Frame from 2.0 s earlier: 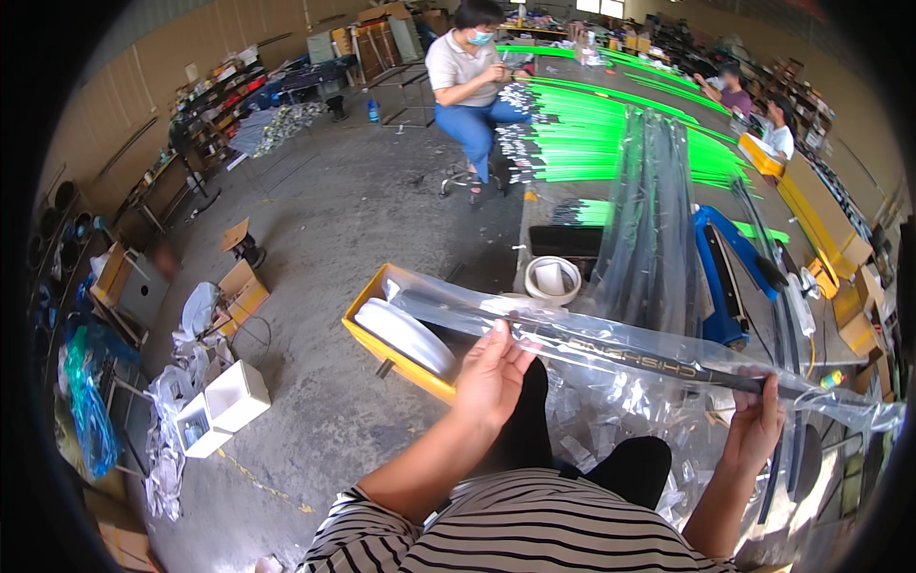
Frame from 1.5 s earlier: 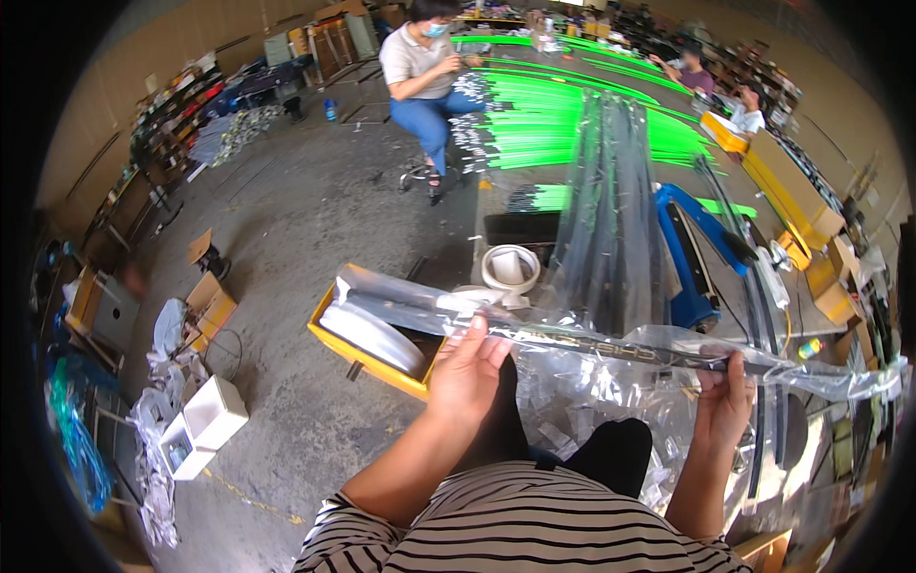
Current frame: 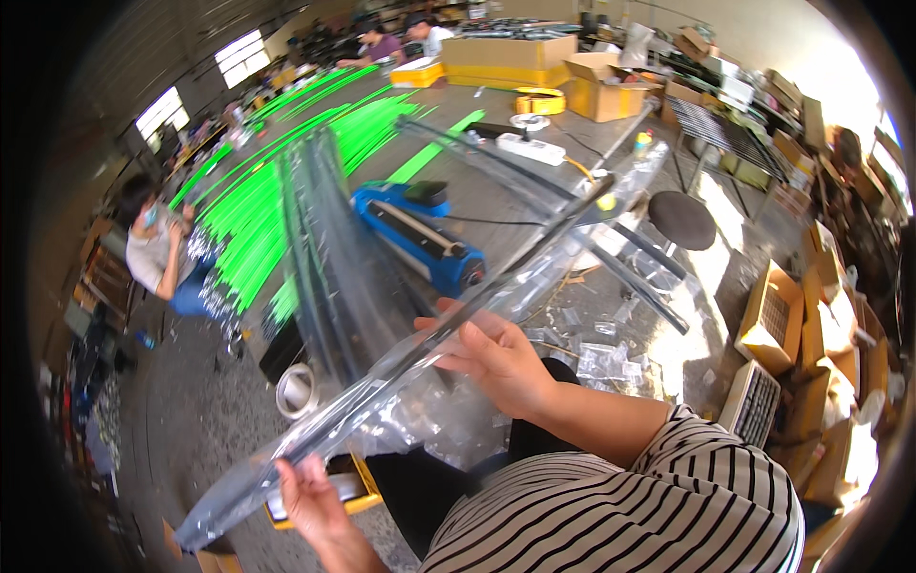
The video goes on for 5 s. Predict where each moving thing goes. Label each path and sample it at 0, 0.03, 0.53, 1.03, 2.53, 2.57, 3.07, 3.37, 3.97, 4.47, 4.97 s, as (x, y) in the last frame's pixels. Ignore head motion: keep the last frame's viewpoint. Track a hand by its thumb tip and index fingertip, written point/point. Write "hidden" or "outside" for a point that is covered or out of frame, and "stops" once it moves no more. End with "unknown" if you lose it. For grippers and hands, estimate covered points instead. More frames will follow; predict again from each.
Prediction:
black rod in clear plastic sleeve: (437, 341) (439, 333) (384, 380) (367, 394) (326, 393) (322, 392) (280, 369) (278, 374) (270, 377) stops
left hand: (276, 465)/(283, 453) (267, 470)/(273, 455) (227, 528)/(229, 520) (227, 544)/(218, 533) (200, 535)/(197, 523) (199, 532)/(197, 520) (179, 498)/(169, 479) (176, 486)/(170, 467) (179, 481)/(168, 460) stops
right hand: (474, 322)/(446, 304) (485, 318)/(455, 299) (578, 226)/(556, 239) (526, 233)/(530, 260) (458, 227)/(470, 235) (455, 225)/(466, 232) (451, 204)/(460, 210) (475, 189)/(477, 179) (483, 217)/(461, 205) (489, 239)/(473, 235) (485, 239)/(474, 237)

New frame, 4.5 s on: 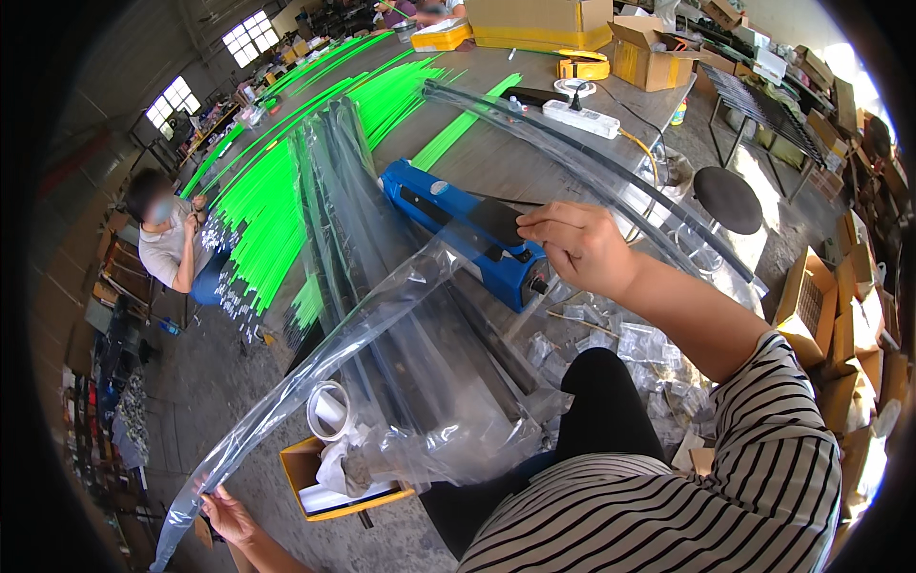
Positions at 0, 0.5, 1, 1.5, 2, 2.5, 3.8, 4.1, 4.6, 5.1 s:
black rod in clear plastic sleeve: (296, 384) (295, 385) (290, 388) (180, 543) (283, 410) (352, 427) (279, 471) (290, 504) (322, 486) (373, 459)
right hand: (551, 236)/(534, 233) (547, 236)/(534, 235) (602, 189)/(585, 144) (567, 273)/(542, 239) (344, 410)/(316, 368) (229, 272)/(264, 252) (228, 565)/(248, 525) (246, 452)/(274, 434) (453, 385)/(432, 399) (468, 396)/(440, 401)

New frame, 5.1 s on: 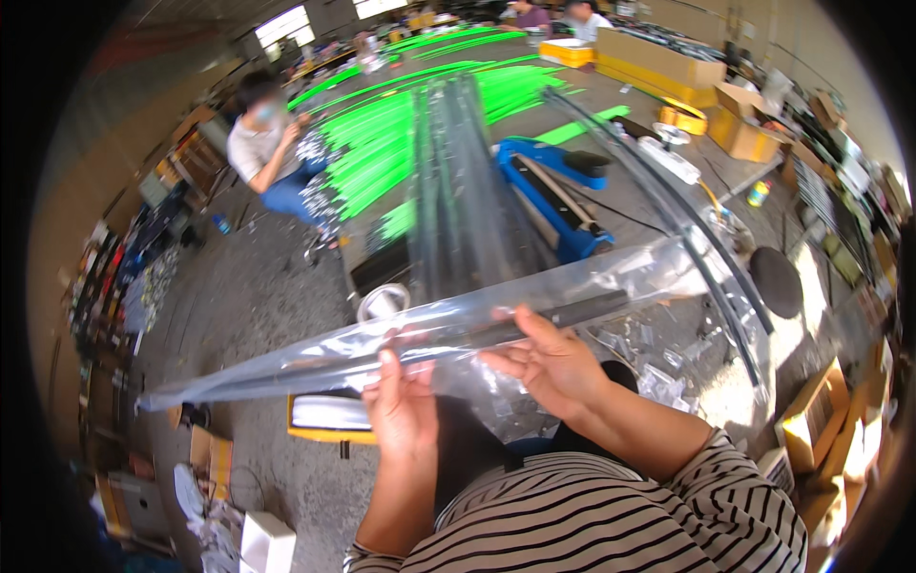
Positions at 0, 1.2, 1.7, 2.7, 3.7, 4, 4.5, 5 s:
black rod in clear plastic sleeve: (422, 341) (411, 258) (403, 264) (404, 259) (356, 281) (358, 289) (483, 235) hidden
left hand: (382, 353)/(393, 330) (383, 266)/(387, 268) (386, 265)/(390, 267) (385, 257)/(388, 260) (330, 288)/(337, 287) (358, 276)/(368, 280) (421, 329)/(426, 313) (346, 412)/(349, 402)
right hand: (528, 308)/(498, 313) (588, 186)/(597, 202) (623, 186)/(616, 161) (617, 225)/(607, 219) (610, 225)/(609, 192) (511, 382)/(490, 331) (519, 260)/(530, 235) (694, 289)/(711, 282)

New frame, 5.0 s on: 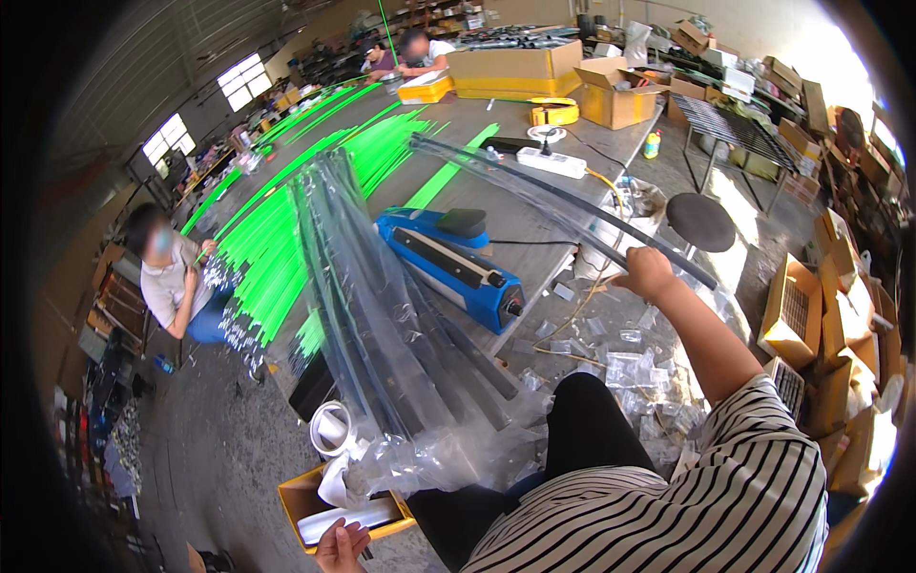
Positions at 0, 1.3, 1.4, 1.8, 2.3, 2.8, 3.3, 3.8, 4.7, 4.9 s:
black rod with yellow tip in clear plastic sleeve: (572, 226) (488, 377) (482, 381) (496, 336) (433, 387) (426, 394) (441, 406) (412, 426) (400, 428) (396, 428)
left hand: (342, 531)/(341, 519) (369, 477)/(359, 453) (373, 471)/(371, 461) (284, 508)/(296, 489) (225, 556)/(234, 529) (321, 476)/(328, 452) (264, 540)/(265, 526) (253, 564)/(245, 550) outside/(244, 557) outside/(240, 555)
right hand: (618, 280)/(633, 265) (508, 339)/(489, 338) (492, 357)/(474, 356) (544, 275)/(511, 272) (567, 244)/(546, 250) (487, 332)/(462, 339) (611, 250)/(588, 240) (545, 242)/(554, 264) (521, 253)/(525, 255) (525, 250)/(526, 240)

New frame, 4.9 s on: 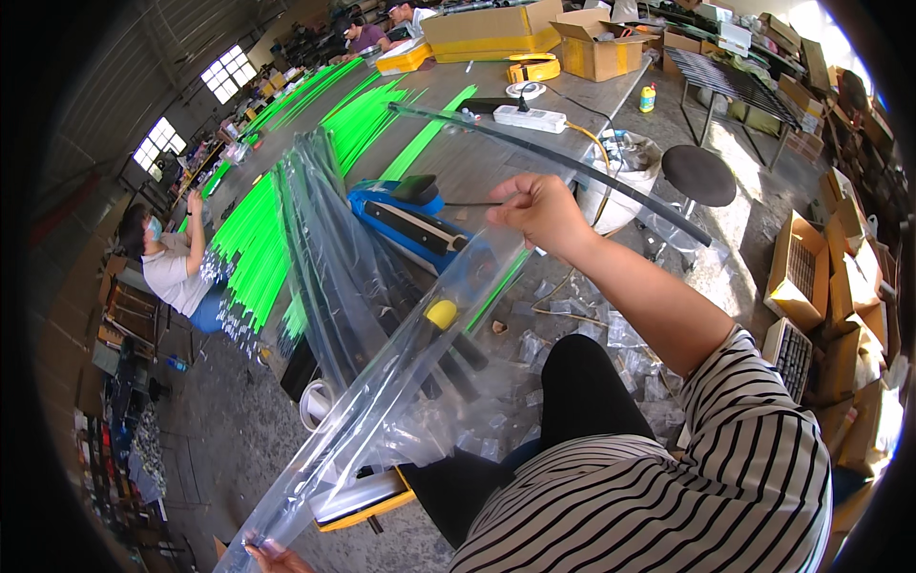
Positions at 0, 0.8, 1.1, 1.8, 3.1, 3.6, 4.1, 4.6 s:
black rod with yellow tip in clear plastic sleeve: (364, 405) (349, 413) (338, 403) (291, 391) (298, 404) (293, 399) (193, 492) outside
left hand: (259, 556)/(247, 537) (244, 554)/(249, 546) (239, 544)/(242, 537) (219, 517)/(222, 506) (206, 510)/(210, 500) (208, 505)/(212, 498) outside unknown
right hand: (494, 212)/(497, 201) (454, 227)/(474, 237) (440, 219)/(459, 221) (449, 181)/(448, 176) (479, 222)/(459, 225) (486, 209)/(460, 195) (528, 258)/(512, 231) (513, 267)/(496, 244)

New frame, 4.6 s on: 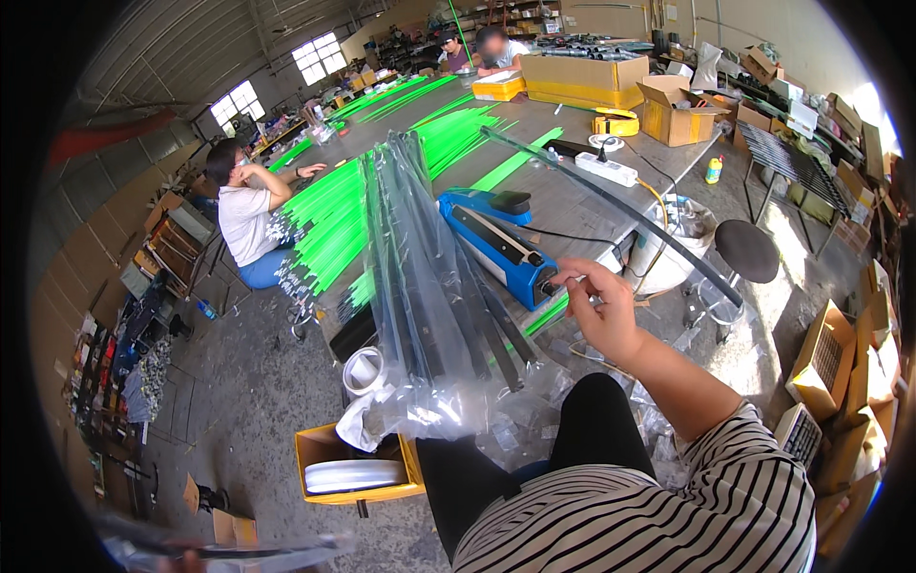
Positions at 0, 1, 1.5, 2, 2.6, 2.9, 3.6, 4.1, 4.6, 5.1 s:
black rod with yellow tip in clear plastic sleeve: (215, 552) (365, 383) (311, 435) (354, 405) (324, 419) (338, 417) (389, 371) (370, 341) (351, 345) (353, 342)
left hand: (170, 564)/(160, 551) (422, 529)/(417, 519) (415, 516)/(409, 505) (406, 525)/(399, 515) (266, 488)/(284, 457) (292, 443)/(296, 430) (288, 430)/(297, 419) (299, 378)/(308, 371) (308, 363)/(317, 363) (308, 358)/(316, 356)
right hand: (572, 285)/(563, 262) (338, 233)/(351, 247) (192, 297)/(212, 294) (291, 347)/(291, 342) (501, 262)/(481, 264) (509, 279)/(489, 280) (560, 244)/(552, 258) (523, 222)/(534, 239) (533, 201)/(539, 200) (549, 220)/(526, 206)

